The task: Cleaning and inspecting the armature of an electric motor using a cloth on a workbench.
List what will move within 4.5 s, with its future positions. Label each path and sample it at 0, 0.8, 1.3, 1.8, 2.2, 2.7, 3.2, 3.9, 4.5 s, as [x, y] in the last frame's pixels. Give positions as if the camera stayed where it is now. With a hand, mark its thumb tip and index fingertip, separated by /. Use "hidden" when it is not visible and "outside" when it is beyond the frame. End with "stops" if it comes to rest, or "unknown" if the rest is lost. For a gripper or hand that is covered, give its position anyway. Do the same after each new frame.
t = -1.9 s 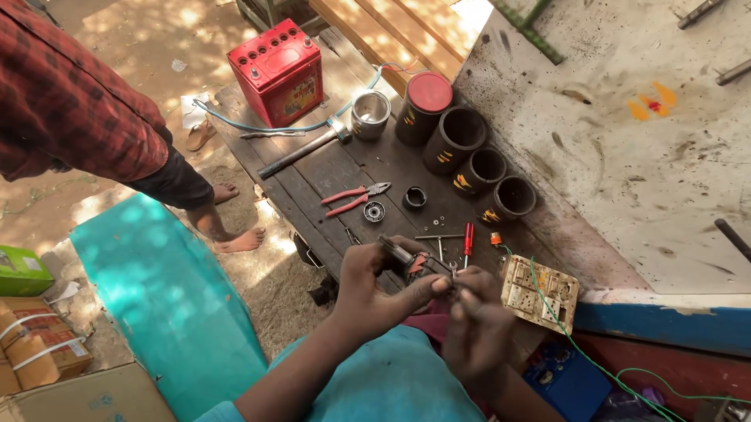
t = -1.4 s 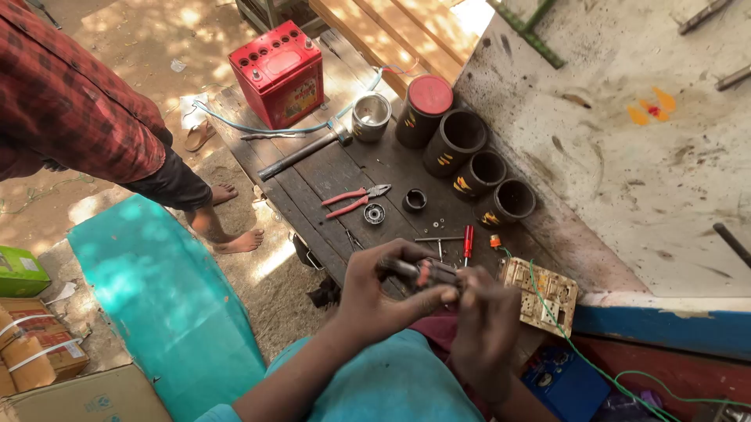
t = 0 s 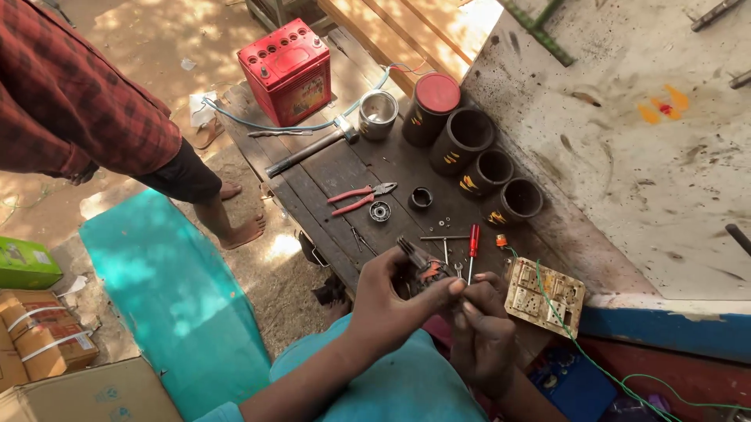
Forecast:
electric motor armature: [432, 273] [451, 299] [414, 271] [422, 303] [429, 290] [425, 273] [430, 284] [421, 297] [420, 317]
small piece of gray abrasive cloth: [467, 295] [491, 297] [491, 299] [489, 329] [476, 291] [462, 264] [470, 276] [458, 282] [467, 296]
left hand: [453, 289]/[431, 275] [452, 327]/[462, 286] [419, 276]/[419, 253] [430, 325]/[423, 278] [444, 323]/[426, 264] [433, 303]/[426, 252] [437, 312]/[450, 273] [408, 321]/[422, 268] [418, 351]/[412, 301]
right hand: [463, 300]/[466, 289] [483, 293]/[479, 290] [490, 306]/[500, 288] [482, 343]/[505, 320] [467, 309]/[491, 286] [460, 270]/[459, 260] [472, 266]/[462, 266] [458, 281]/[455, 284] [467, 317]/[470, 307]

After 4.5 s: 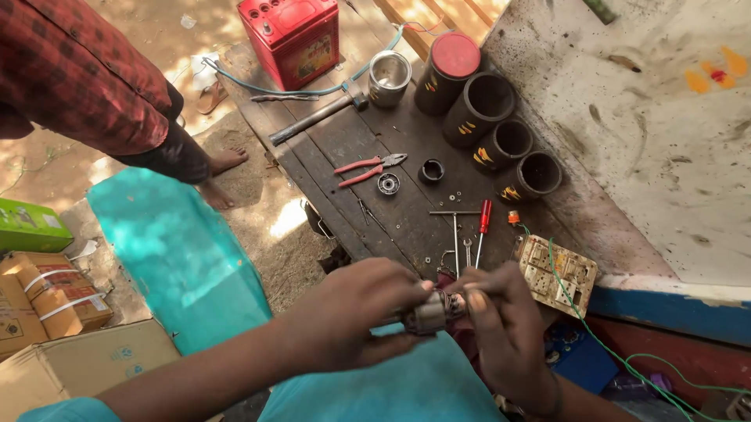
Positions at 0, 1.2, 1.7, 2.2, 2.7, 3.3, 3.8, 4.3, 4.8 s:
electric motor armature: [428, 312] [425, 338] [446, 319] [447, 308] [441, 316] [435, 305] [440, 304] [448, 301] [468, 301]
small piece of gray abrasive cloth: [479, 290] [481, 332] [495, 309] [498, 311] [492, 308] [480, 297] [483, 290] [493, 291] [516, 295]
left hand: [425, 350]/[420, 298] [426, 322]/[423, 345] [450, 305]/[439, 323] [451, 316]/[439, 316] [456, 320]/[428, 310] [442, 324]/[429, 298] [443, 333]/[427, 300] [452, 334]/[443, 307] [461, 326]/[455, 301]
right hand: [478, 311]/[481, 301] [472, 334]/[478, 316] [490, 320]/[494, 309] [491, 329]/[493, 313] [478, 320]/[487, 310] [471, 308]/[477, 300] [475, 305]/[477, 297] [489, 302]/[488, 294] [507, 305]/[508, 298]

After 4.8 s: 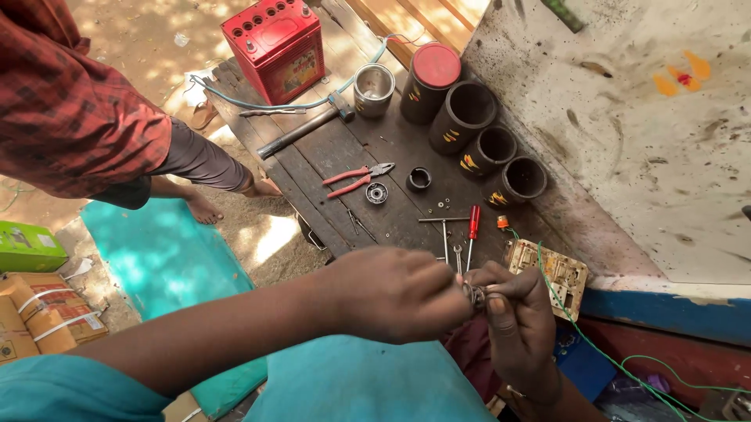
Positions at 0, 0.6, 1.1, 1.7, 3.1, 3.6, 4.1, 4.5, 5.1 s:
electric motor armature: [454, 298] [452, 292] [452, 289] [448, 291] [434, 298] [423, 305] [419, 331] [425, 372] [444, 365]
small piece of gray abrasive cloth: [502, 288] [503, 289] [501, 286] [495, 287] [470, 281] [461, 287] [512, 305] [523, 317] [512, 367]
left hand: [447, 323]/[440, 299] [467, 300]/[439, 284] [466, 275]/[447, 300] [451, 303]/[436, 295] [428, 326]/[435, 304] [441, 315]/[416, 302] [425, 366]/[415, 318] [401, 379]/[424, 342] [419, 349]/[429, 349]
right hand: [493, 300]/[495, 292] [496, 294]/[503, 284] [491, 287]/[498, 277] [488, 297]/[495, 286] [479, 287]/[473, 287] [464, 291]/[463, 296] [506, 315]/[531, 295] [533, 326]/[556, 289] [552, 381]/[526, 351]

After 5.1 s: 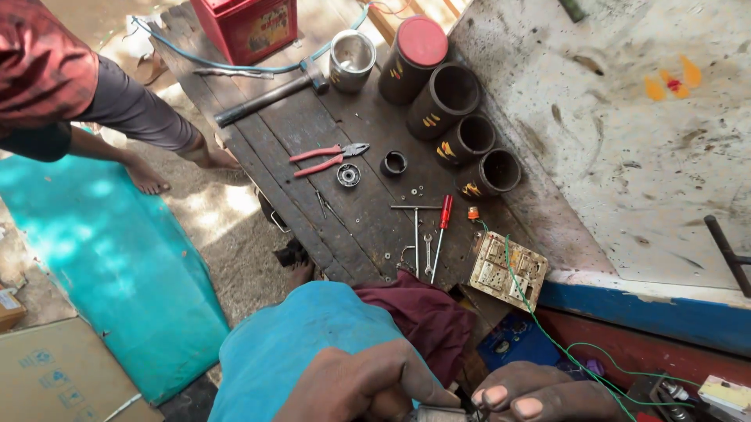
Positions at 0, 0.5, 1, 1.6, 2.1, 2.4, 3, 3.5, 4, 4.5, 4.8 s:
electric motor armature: [441, 416] [441, 407] [443, 401] [441, 391] [412, 362] [399, 333] [381, 314] [382, 315] [384, 323] [385, 322] [383, 337]
small piece of gray abrasive cloth: [507, 415] [536, 413] [534, 400] [517, 384] [477, 362] [453, 328] [429, 304] [419, 298] [424, 307] [424, 302] [432, 316]
left hand: [423, 408]/[428, 400] [431, 409]/[427, 389] [445, 395]/[438, 395] [448, 416]/[436, 382] [426, 380]/[415, 347] [411, 361]/[399, 322] [385, 316]/[371, 320] [378, 350]/[378, 301] [390, 360]/[370, 322] [392, 356]/[374, 329] [388, 330]/[380, 336]
right hand: outside/[523, 400] [540, 416]/[522, 375] outside/[551, 382] [505, 403]/[524, 372] [466, 367]/[468, 335] [443, 337]/[444, 315] [416, 316]/[414, 299] [417, 296]/[408, 292] [424, 311]/[419, 301] [424, 314]/[418, 304] [421, 329]/[418, 316]

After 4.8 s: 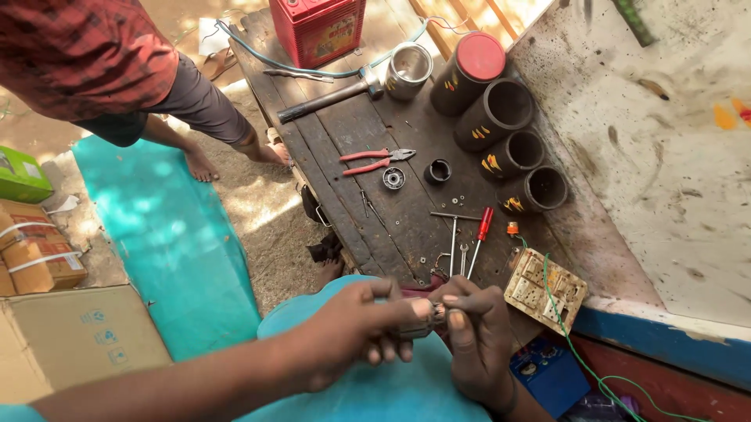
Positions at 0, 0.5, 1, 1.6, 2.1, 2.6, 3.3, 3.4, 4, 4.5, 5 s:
electric motor armature: [414, 318] [421, 310] [420, 303] [419, 306] [415, 311] [423, 321] [441, 343] [449, 370] [452, 394] [443, 343] [405, 310]
small piece of gray abrasive cloth: [465, 305] [472, 296] [455, 289] [460, 296] [463, 306] [465, 322] [482, 296] [483, 302] [543, 403] [504, 348] [461, 313]
left hand: [421, 310]/[412, 318] [429, 323]/[418, 301] [421, 330]/[426, 295] [430, 326]/[420, 316] [425, 332]/[417, 305] [434, 335]/[417, 305] [419, 360]/[454, 352] [429, 386]/[464, 378] [433, 414]/[457, 360] [413, 368]/[450, 352] [407, 326]/[400, 302]
right hand: [453, 316]/[451, 303] [464, 312]/[460, 301] [454, 298]/[452, 292] [455, 304]/[450, 297] [459, 315]/[458, 302] [467, 322]/[467, 309] [505, 279]/[490, 281] [508, 287]/[489, 285] [546, 421]/[568, 393] [501, 357]/[499, 334] [448, 313]/[447, 303]

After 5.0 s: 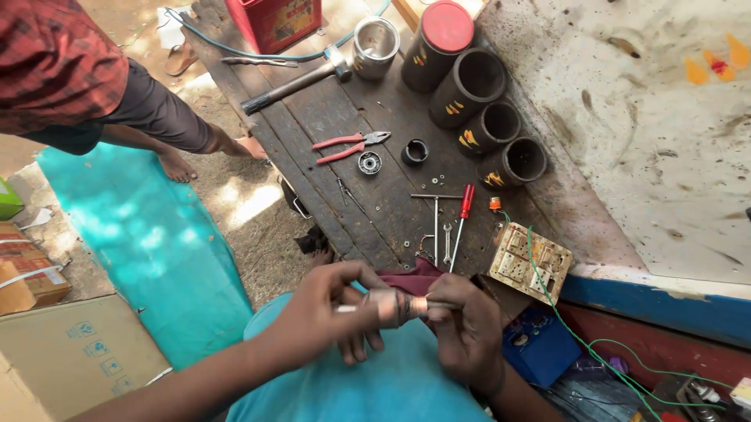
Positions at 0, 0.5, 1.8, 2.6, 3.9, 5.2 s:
electric motor armature: [385, 308] [391, 295] [439, 284] [434, 276] [426, 275] [419, 305]
small piece of gray abrasive cloth: [442, 306] [442, 285] [492, 282] [488, 279] [473, 277] [482, 310]
left hand: [389, 326]/[380, 300] [394, 283]/[390, 299] [444, 257]/[442, 286] [447, 273]/[437, 271] [438, 284]/[433, 268] [419, 334]/[432, 294]
right hand: [429, 308]/[428, 297] [435, 282]/[433, 288] [494, 274]/[484, 278] [490, 277]/[480, 280] [477, 268]/[463, 279] [479, 313]/[484, 298]

